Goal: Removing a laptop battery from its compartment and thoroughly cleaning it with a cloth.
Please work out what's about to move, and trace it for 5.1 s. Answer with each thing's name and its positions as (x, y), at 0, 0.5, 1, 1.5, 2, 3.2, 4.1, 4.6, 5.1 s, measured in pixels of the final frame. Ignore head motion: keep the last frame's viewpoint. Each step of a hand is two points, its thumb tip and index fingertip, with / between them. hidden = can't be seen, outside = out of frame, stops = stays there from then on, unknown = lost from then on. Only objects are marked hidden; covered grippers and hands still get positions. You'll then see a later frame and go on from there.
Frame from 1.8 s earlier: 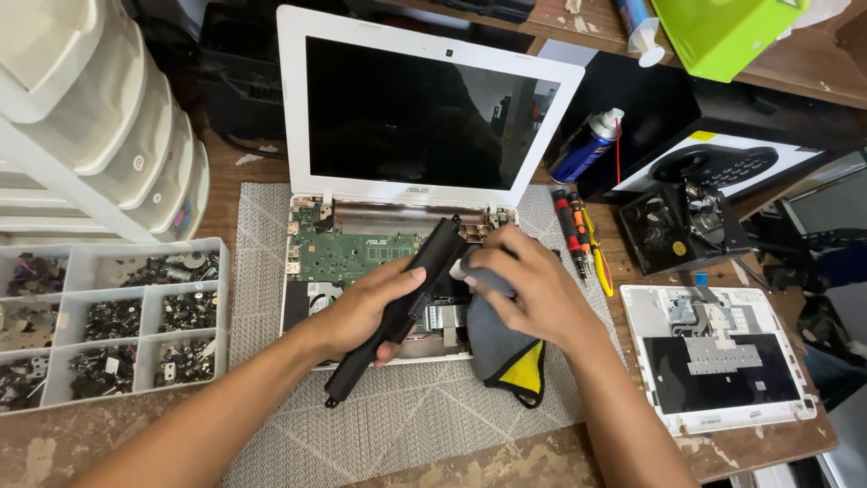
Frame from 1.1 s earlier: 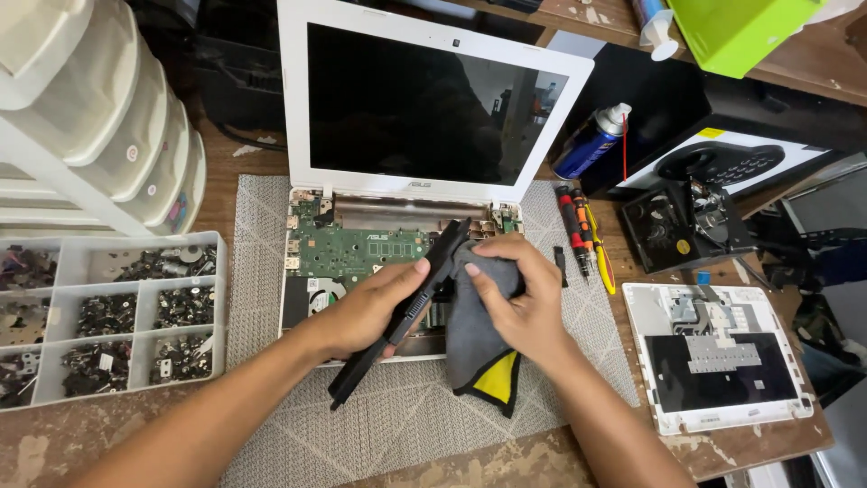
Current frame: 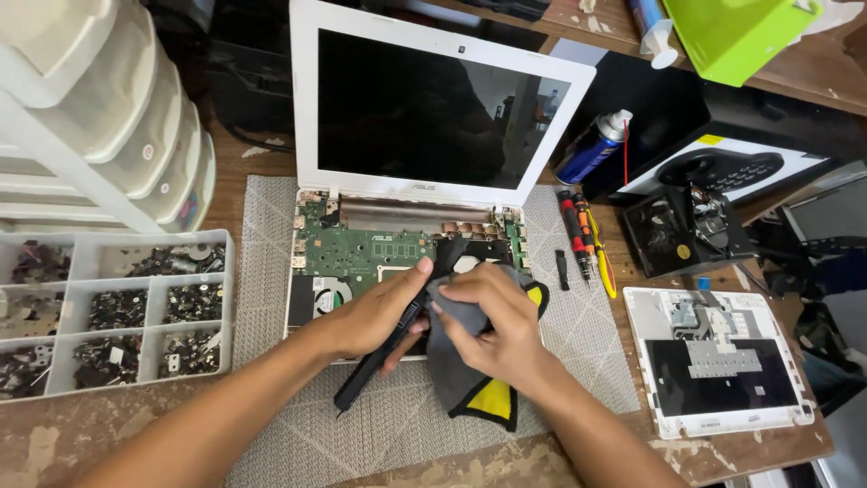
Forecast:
long black laptop battery: (404, 321) (404, 315) (400, 315) (399, 318) (400, 317) (401, 303) (394, 289) (405, 297) (407, 302)
gray and yellow cloth: (474, 355) (476, 332) (477, 340) (481, 329) (483, 330) (481, 335) (466, 348) (463, 345) (459, 343)
left hand: (420, 265)/(428, 318) (436, 264)/(439, 295) (432, 261)/(436, 284) (434, 263)/(437, 291) (434, 265)/(439, 289) (415, 248)/(428, 268) (396, 239)/(408, 251) (412, 249)/(422, 254) (426, 256)/(428, 263)
right hand: (437, 304)/(438, 296) (477, 258)/(466, 247) (460, 288)/(441, 285) (484, 259)/(465, 259) (481, 258)/(464, 256) (480, 264)/(472, 258) (426, 300)/(414, 290) (431, 290)/(436, 285) (448, 267)/(455, 284)

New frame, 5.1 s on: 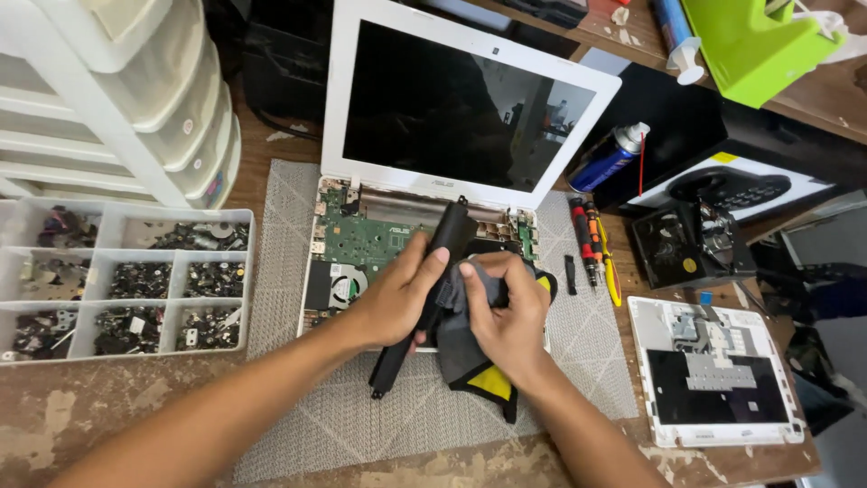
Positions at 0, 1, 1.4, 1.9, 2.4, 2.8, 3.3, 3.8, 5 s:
gray and yellow cloth: (474, 339) (475, 340) (477, 345) (482, 339) (479, 345) (482, 354) (491, 356) (486, 353) (483, 360)
left hand: (448, 251)/(445, 260) (422, 239)/(430, 246) (451, 267)/(448, 261) (448, 254)/(446, 256) (440, 243)/(450, 256) (448, 249)/(460, 263) (455, 258)/(462, 268) (447, 248)/(458, 258) (450, 248)/(458, 264)
right hand: (467, 263)/(473, 281) (463, 277)/(473, 275) (472, 277)/(488, 282) (482, 258)/(496, 271) (455, 280)/(464, 283) (448, 295)/(463, 294) (457, 289)/(470, 280) (460, 286)/(466, 273) (438, 309)/(455, 297)

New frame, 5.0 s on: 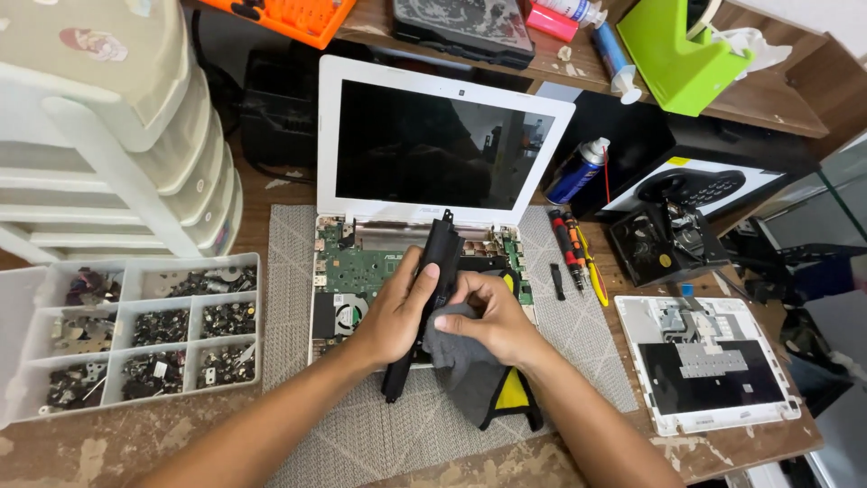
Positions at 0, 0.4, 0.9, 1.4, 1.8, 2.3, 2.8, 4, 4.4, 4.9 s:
long black laptop battery: (424, 306) (423, 309) (414, 305) (427, 315) (432, 319) (417, 304) (424, 301) (441, 325) stops
gray and yellow cloth: (480, 366) (481, 365) (484, 369) (488, 337) (506, 314) (477, 360) (468, 365) (518, 346) (517, 345) (510, 352)
left hand: (437, 264)/(446, 278) (441, 258)/(451, 275) (425, 272)/(426, 263) (444, 283)/(456, 286) (456, 304)/(461, 296) (418, 260)/(434, 254) (441, 271)/(454, 261) (467, 326)/(479, 293) (466, 330)/(476, 285) (469, 326)/(479, 280)
right hand: (433, 322)/(448, 310) (436, 322)/(457, 308) (444, 345)/(466, 319) (462, 272)/(488, 274) (511, 237)/(532, 249) (450, 316)/(466, 305) (429, 313)/(451, 305) (516, 278)/(518, 273) (500, 278)/(510, 279) (497, 284)/(504, 282)

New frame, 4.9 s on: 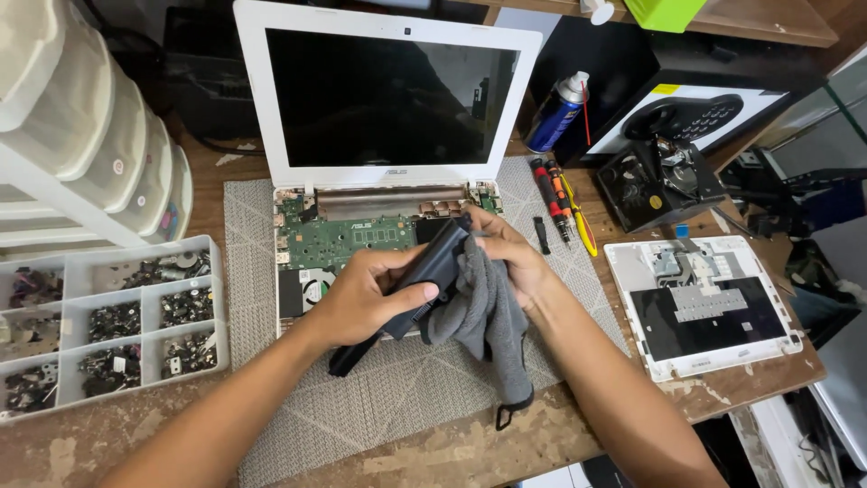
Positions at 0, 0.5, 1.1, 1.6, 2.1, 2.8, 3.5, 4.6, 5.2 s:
long black laptop battery: (409, 294) (399, 287) (387, 285) (374, 270) (370, 270) (381, 281) (380, 275) (371, 272) (363, 254)
gray and yellow cloth: (486, 316) (469, 312) (453, 326) (429, 366) (426, 367) (444, 331) (439, 343) (446, 366) (444, 373)
left hand: (438, 294)/(448, 244) (432, 278)/(439, 238) (408, 252)/(428, 240) (369, 214)/(375, 210) (364, 214)/(377, 207) (394, 225)/(413, 221) (403, 231)/(405, 247) (356, 213)/(385, 219) (320, 207)/(381, 256)
right hand: (466, 246)/(476, 243) (465, 237)/(480, 235) (441, 257)/(464, 248) (379, 299)/(401, 294) (381, 297)/(388, 278) (419, 258)/(432, 246) (404, 270)/(419, 266) (391, 313)/(394, 235) (383, 338)/(386, 306)

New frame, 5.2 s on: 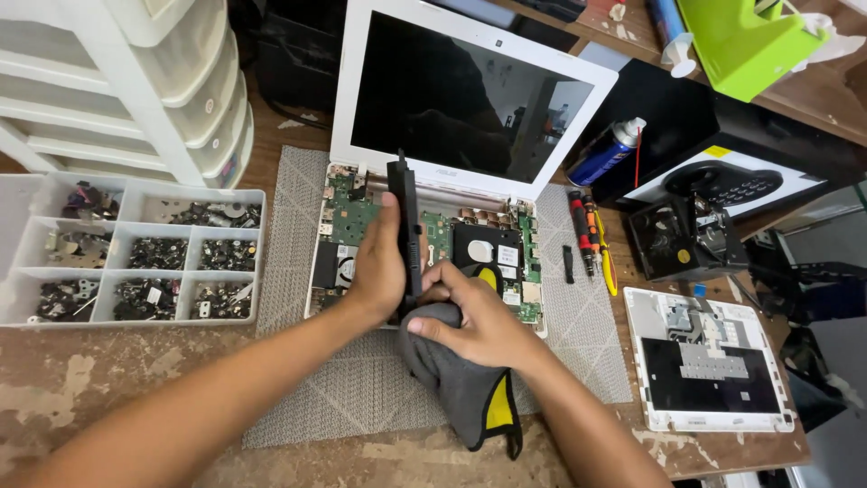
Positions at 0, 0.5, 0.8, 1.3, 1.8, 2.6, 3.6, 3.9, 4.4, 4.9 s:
long black laptop battery: (409, 244) (408, 235) (416, 241) (417, 268) (394, 233) (391, 236) (392, 225) (385, 219) (370, 219) (383, 214)
gray and yellow cloth: (463, 375) (468, 377) (458, 370) (454, 382) (449, 379) (442, 380) (446, 375) (446, 379) stops
left hand: (381, 190)/(424, 250) (378, 193)/(394, 167) (395, 214)/(412, 177) (393, 262)/(425, 219) (342, 194)/(410, 221) (346, 212)/(412, 244) (342, 190)/(413, 220) (329, 164)/(381, 195) (313, 153)/(363, 172) (392, 125)/(410, 181)
right hand: (411, 329)/(419, 299) (431, 332)/(434, 318) (432, 306)/(443, 302) (431, 305)/(415, 271) (442, 322)/(426, 296) (430, 294)/(427, 299) (443, 303)/(438, 289) (434, 315)/(417, 277) (421, 334)/(406, 260) (424, 339)/(429, 323)

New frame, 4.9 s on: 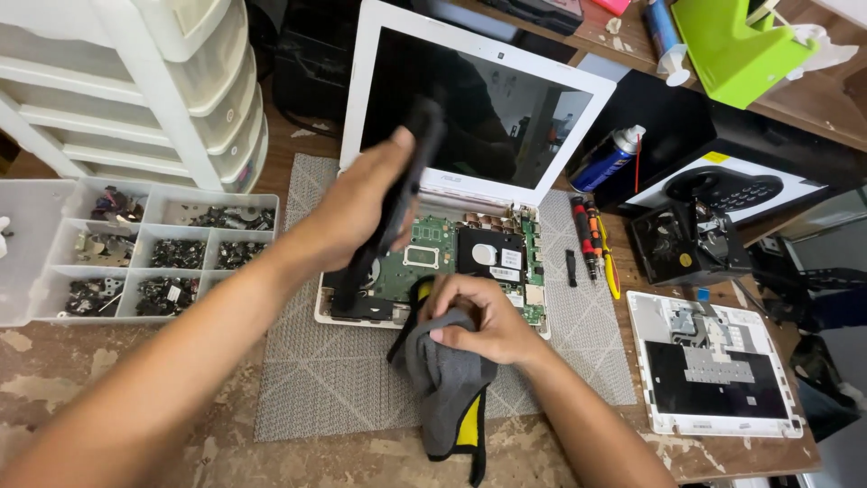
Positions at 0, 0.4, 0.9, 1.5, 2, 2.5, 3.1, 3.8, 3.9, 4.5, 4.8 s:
long black laptop battery: (390, 214) (403, 261) (403, 265) (393, 245) (376, 237) (380, 244) (401, 240) (397, 245) (401, 248) stops
gray and yellow cloth: (448, 380) (466, 354) (457, 334) (462, 334) (462, 332) (467, 328) (457, 342) (467, 339) (461, 341) (456, 344) (456, 350)
left hand: (399, 129)/(416, 183) (470, 226)/(470, 252) (460, 253)/(441, 280) (456, 260)/(426, 257) (443, 265)/(421, 241) (445, 273)/(427, 245) (462, 247)/(431, 244) (446, 264)/(433, 241) (450, 254)/(436, 246) (450, 241)/(438, 245) (456, 252)/(443, 251)
right hand: (429, 335)/(434, 321) (488, 292)/(499, 281) (476, 268)/(489, 267) (480, 263)/(497, 264) (476, 255)/(492, 260) (483, 252)/(502, 259) (463, 271)/(478, 267) (493, 256)/(450, 238) (492, 267)/(450, 234) (492, 279)/(469, 218) (500, 282)/(455, 234)

